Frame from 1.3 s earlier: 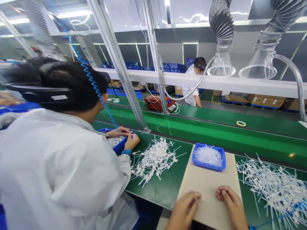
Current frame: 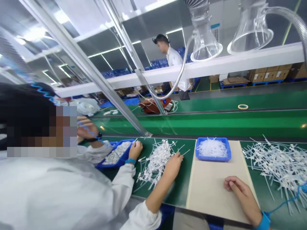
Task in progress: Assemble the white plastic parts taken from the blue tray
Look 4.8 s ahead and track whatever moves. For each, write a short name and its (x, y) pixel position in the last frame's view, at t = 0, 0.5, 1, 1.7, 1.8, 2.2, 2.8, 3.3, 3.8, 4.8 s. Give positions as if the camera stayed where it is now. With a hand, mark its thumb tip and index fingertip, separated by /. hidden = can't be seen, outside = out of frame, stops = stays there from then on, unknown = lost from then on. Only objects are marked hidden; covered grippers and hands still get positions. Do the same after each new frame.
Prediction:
white plastic connector with tubes: hidden (178, 154) (171, 152) (165, 159) (166, 161) (213, 183) (244, 191) (250, 190) (250, 188) (234, 176)
right hand: (230, 182)/(225, 183) (230, 183)/(225, 183) (231, 185)/(226, 183) (231, 186)/(228, 184) (231, 185)/(228, 183) (226, 194)/(222, 189) (248, 191)/(237, 180) (253, 186)/(248, 184) (252, 185)/(248, 181) (236, 178)/(229, 171)

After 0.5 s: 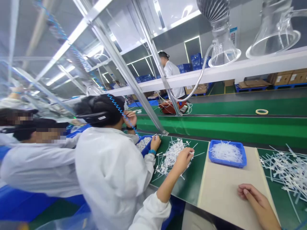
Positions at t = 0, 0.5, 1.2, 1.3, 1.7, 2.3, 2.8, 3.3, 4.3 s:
white plastic connector with tubes: (191, 153) (186, 150) (180, 155) (181, 157) (226, 186) (260, 200) (268, 201) (268, 199) (249, 184)
left hand: (191, 155)/(194, 153) (189, 149)/(187, 149) (180, 155)/(178, 153) (181, 158)/(179, 156) (227, 188)/(224, 184) (258, 201)/(256, 194) (270, 213)/(268, 204) (232, 153)/(233, 149) (229, 149)/(231, 150)
right hand: (244, 190)/(239, 190) (245, 192)/(240, 189) (245, 193)/(241, 191) (245, 192)/(242, 190) (240, 199)/(235, 194) (265, 200)/(252, 187) (272, 197)/(265, 194) (271, 195)/(265, 191) (251, 186)/(243, 178)

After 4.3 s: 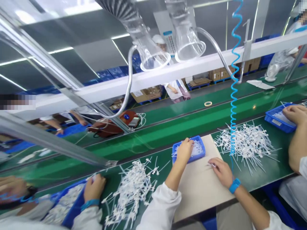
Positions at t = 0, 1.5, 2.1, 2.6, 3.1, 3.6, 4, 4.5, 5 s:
white plastic connector with tubes: (212, 165) hidden (220, 176) (227, 170) (206, 174) stops
thin translucent plastic tube: hidden (181, 150) (213, 176) (207, 174) (201, 175) stops
left hand: (191, 145)/(193, 145) (182, 151)/(185, 149) (211, 177)/(215, 176) (207, 175)/(209, 174) (203, 175)/(205, 175) (204, 176)/(206, 178) (205, 175)/(206, 176) stops

